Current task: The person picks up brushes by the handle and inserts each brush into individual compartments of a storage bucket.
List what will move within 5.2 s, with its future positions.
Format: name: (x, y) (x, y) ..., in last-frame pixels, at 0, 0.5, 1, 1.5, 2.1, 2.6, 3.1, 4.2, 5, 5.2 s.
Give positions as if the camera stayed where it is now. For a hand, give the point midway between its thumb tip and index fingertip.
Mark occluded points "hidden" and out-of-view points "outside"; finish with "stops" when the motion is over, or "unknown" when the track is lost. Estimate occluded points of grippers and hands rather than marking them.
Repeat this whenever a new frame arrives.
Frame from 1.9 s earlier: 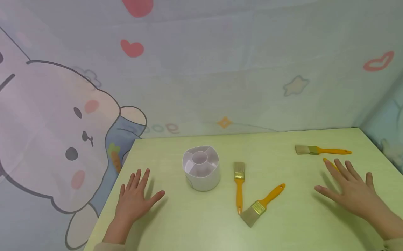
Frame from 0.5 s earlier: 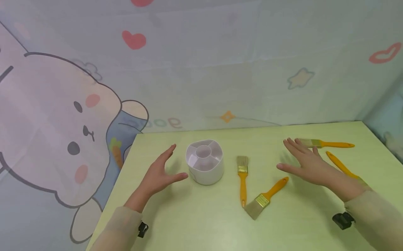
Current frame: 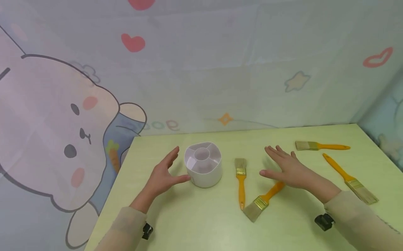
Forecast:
right hand: (258, 158) (247, 168) (240, 175) (236, 175) unknown

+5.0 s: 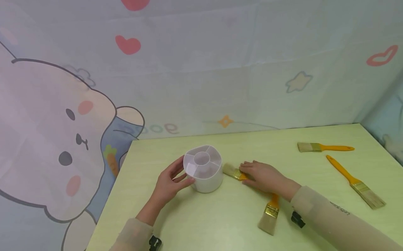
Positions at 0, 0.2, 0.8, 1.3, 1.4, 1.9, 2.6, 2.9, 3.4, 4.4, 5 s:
orange-handled paintbrush: (244, 177) (244, 177) (249, 174) (249, 174) (249, 174) (253, 173) (247, 157) (238, 148) (215, 137) (190, 140) (190, 145)
right hand: (237, 172) (238, 172) (243, 172) (244, 172) (244, 172) (248, 172) (244, 156) (234, 147) (214, 139) (190, 141) (189, 145)

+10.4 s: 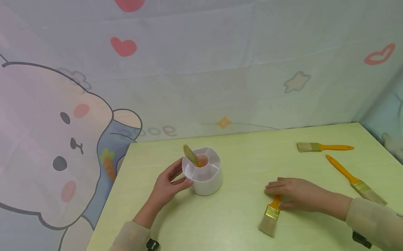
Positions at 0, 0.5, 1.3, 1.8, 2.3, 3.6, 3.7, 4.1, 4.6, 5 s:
orange-handled paintbrush: (275, 204) (273, 205) (267, 200) (267, 199) (262, 190) (229, 167) (226, 165) (213, 161) (202, 157) (200, 161)
right hand: (266, 195) (266, 197) (265, 193) (264, 192) (261, 186) (228, 166) (225, 165) (212, 160) (201, 156) (198, 159)

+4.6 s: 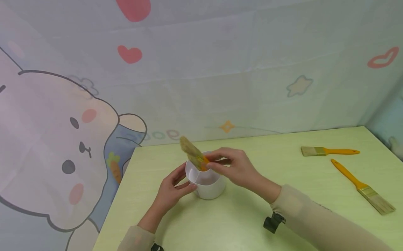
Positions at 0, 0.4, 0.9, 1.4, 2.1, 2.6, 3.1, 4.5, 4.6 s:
orange-handled paintbrush: (205, 160) (203, 164) (204, 166) (203, 172) (201, 177) (202, 177) stops
left hand: (192, 170) (192, 170) (192, 171) (193, 173) (192, 173) (192, 171) (191, 171) (195, 184) (195, 184)
right hand: (205, 160) (202, 162) (203, 166) (204, 172) (201, 175) (201, 175) (209, 171) (238, 162) (239, 162)

